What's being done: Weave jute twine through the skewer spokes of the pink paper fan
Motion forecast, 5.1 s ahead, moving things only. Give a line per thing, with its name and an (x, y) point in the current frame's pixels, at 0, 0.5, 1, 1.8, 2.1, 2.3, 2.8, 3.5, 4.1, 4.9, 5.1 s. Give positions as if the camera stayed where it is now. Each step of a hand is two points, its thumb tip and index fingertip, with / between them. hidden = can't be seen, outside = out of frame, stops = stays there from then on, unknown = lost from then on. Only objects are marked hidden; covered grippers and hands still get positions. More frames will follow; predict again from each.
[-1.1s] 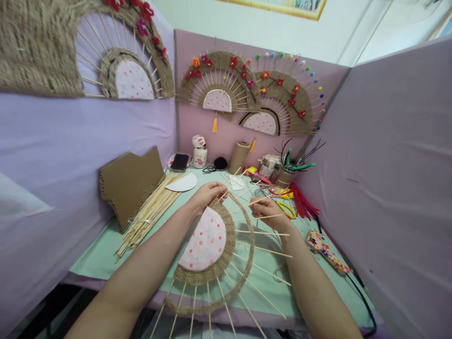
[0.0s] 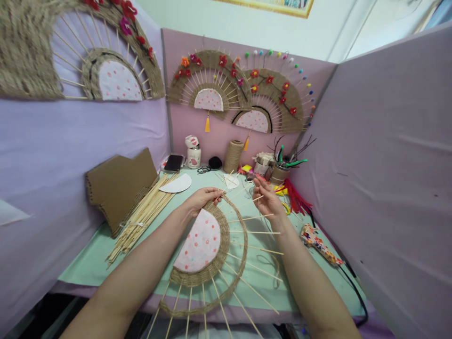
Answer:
pink paper fan with skewer spokes: (212, 254) (209, 252) (204, 251) (205, 252) (206, 252) (206, 252) (203, 249) (202, 247) (201, 235) (210, 230) (213, 230)
jute twine strand: (256, 196) (260, 217) (262, 247) (262, 250) (264, 251) (264, 251) (266, 247) (272, 241) (266, 248) stops
left hand: (224, 191)/(224, 194) (221, 191)/(222, 188) (211, 180)/(216, 186) (212, 197)/(217, 183) (213, 196)/(220, 181) (213, 195)/(219, 180) (209, 192)/(215, 178) (207, 190)/(212, 176) (197, 182)/(200, 169) (198, 184)/(199, 175) (200, 184)/(201, 177)
right hand: (260, 187)/(261, 179) (258, 198)/(258, 194) (242, 220)/(238, 220) (244, 217)/(238, 214) (244, 217)/(239, 215) (244, 217)/(239, 215) (260, 204)/(259, 207) (264, 202)/(264, 204) (237, 211)/(237, 213) (238, 203)/(234, 200) (242, 201)/(237, 198)

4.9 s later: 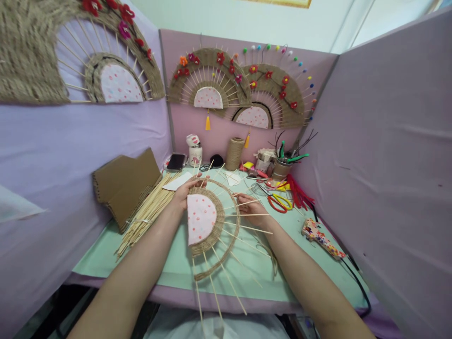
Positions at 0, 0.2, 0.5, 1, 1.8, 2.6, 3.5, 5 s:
pink paper fan with skewer spokes: (212, 225) (215, 226) (214, 226) (212, 226) (211, 219) (207, 215) (203, 212) (205, 206)
jute twine strand: (264, 243) (265, 241) (265, 237) (264, 225) (261, 231) (260, 236) (263, 222) (256, 223)
left hand: (199, 181)/(201, 173) (201, 182)/(202, 174) (201, 182)/(204, 174) (201, 183)/(203, 176) (195, 179)/(196, 172) (193, 181)/(193, 176) (189, 180)/(190, 175) (185, 177)/(185, 173)
right hand: (239, 199)/(235, 196) (243, 196)/(238, 194) (244, 196)/(243, 197) (255, 188)/(255, 192) (259, 184)/(242, 200) (237, 202)/(232, 201) (251, 194)/(251, 197) (247, 198)/(242, 194)

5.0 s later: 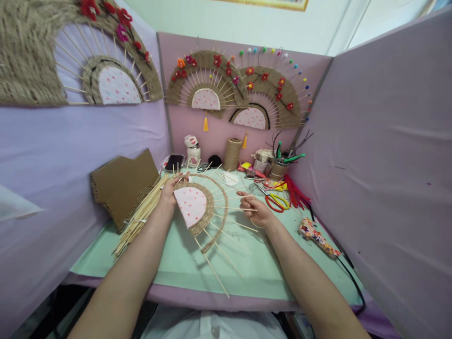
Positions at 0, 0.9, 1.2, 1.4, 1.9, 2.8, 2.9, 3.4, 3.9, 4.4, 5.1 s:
pink paper fan with skewer spokes: (203, 206) (210, 205) (218, 197) (222, 187) (213, 180) (204, 175) (203, 173) (203, 170) (202, 172) (205, 175) (201, 171)
jute twine strand: (253, 222) (250, 222) (248, 216) (249, 208) (247, 195) (248, 193) (249, 190) (252, 190) (246, 190) (244, 195) (244, 195)
left hand: (182, 178)/(183, 174) (186, 184)/(184, 179) (201, 184)/(204, 180) (221, 199)/(224, 191) (213, 195)/(216, 187) (205, 189)/(208, 180) (204, 188)/(207, 179) (204, 188)/(202, 175) (202, 186)/(205, 177) (206, 188)/(209, 180) (204, 186)/(205, 176)
right hand: (244, 198)/(239, 194) (236, 198)/(230, 201) (241, 194)/(236, 197) (245, 191)/(240, 193) (247, 190)/(241, 188) (250, 191)/(245, 191) (251, 190)/(247, 187) (254, 189)/(251, 188) (258, 188)/(244, 188) (253, 189)/(231, 193) (257, 187)/(233, 193)

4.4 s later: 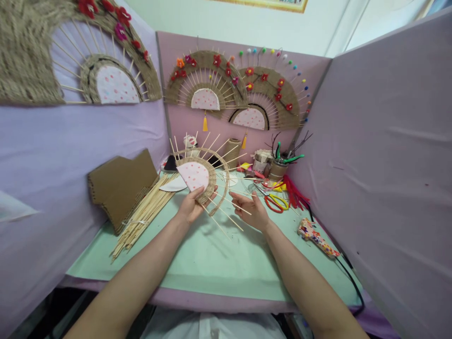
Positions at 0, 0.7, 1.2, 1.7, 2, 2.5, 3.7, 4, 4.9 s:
pink paper fan with skewer spokes: (204, 176) (200, 172) (195, 169) (200, 174) (208, 179) (207, 178) (214, 184) (222, 193) (225, 197)
jute twine strand: (244, 196) (244, 195) (243, 202) (251, 223) (263, 221) (263, 221) (269, 226) (272, 228) (274, 232)
left hand: (205, 189)/(208, 181) (203, 187)/(204, 177) (200, 185)/(196, 173) (202, 186)/(205, 177) (209, 189)/(213, 181) (211, 191)/(213, 183) (220, 195)/(220, 186) (228, 205)/(229, 198) (228, 216)/(239, 212)
right hand: (253, 190)/(231, 194) (257, 188)/(233, 194) (243, 198)/(239, 200) (257, 219)/(242, 211) (254, 232)/(231, 218) (242, 240)/(228, 220) (235, 237)/(229, 230) (242, 231)/(237, 236) (247, 238)/(250, 253)

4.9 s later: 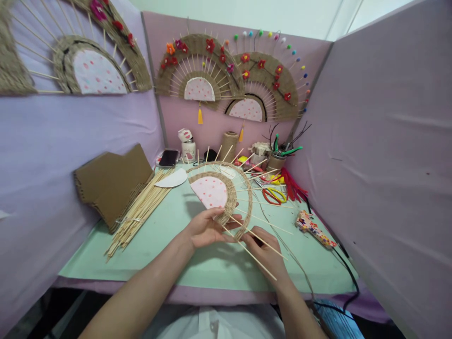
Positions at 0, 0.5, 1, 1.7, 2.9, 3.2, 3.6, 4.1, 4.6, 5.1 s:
pink paper fan with skewer spokes: (221, 192) (221, 195) (211, 191) (223, 198) (227, 204) (226, 203) (229, 206) (237, 212) (233, 210) (223, 210)
jute twine strand: (271, 226) (271, 226) (270, 232) (267, 224) (280, 235) (284, 237) (290, 241) (290, 256) (269, 225) (267, 231)
left hand: (225, 211)/(236, 207) (224, 215)/(235, 209) (218, 207)/(227, 201) (226, 217)/(238, 213) (231, 238)/(246, 235) (230, 237)/(244, 232) (230, 241)/(242, 236) (228, 250)/(245, 243) (228, 249)/(243, 240) (209, 246)/(225, 240)
right hand: (244, 233)/(247, 247) (246, 233)/(251, 245) (273, 244)/(271, 244) (267, 227)/(268, 231) (285, 234)/(293, 241) (290, 236)/(293, 240) (296, 240)/(296, 243) (296, 257)/(299, 264) (270, 222)/(269, 224) (268, 231)/(270, 235)

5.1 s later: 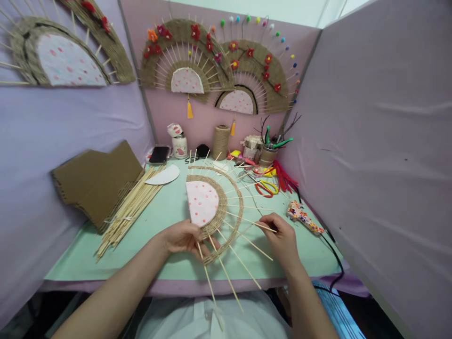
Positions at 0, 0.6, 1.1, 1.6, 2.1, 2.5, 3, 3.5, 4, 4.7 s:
pink paper fan with skewer spokes: (214, 204) (214, 206) (213, 206) (209, 162) (200, 177) (199, 189) (199, 192) (200, 195) (204, 204) (204, 204)
jute twine strand: (257, 222) (270, 218) (264, 203) (255, 212) (249, 200) (240, 194) (246, 198) (256, 196) (254, 198) (266, 199)
left hand: (201, 241)/(216, 234) (199, 242)/(213, 236) (198, 240)/(213, 235) (194, 201)/(214, 194) (188, 181)/(198, 178) (188, 193)/(197, 191) (188, 194)/(195, 191) (188, 197)/(196, 195) (192, 205)/(199, 205) (191, 205)/(198, 204)
right hand: (258, 222)/(260, 226) (275, 217)/(272, 215) (264, 200)/(265, 203) (240, 149)/(241, 151) (231, 169)/(234, 172) (238, 190)/(244, 195) (246, 194)/(256, 201) (258, 193)/(260, 197) (254, 193)/(259, 200) (269, 199)/(266, 199)

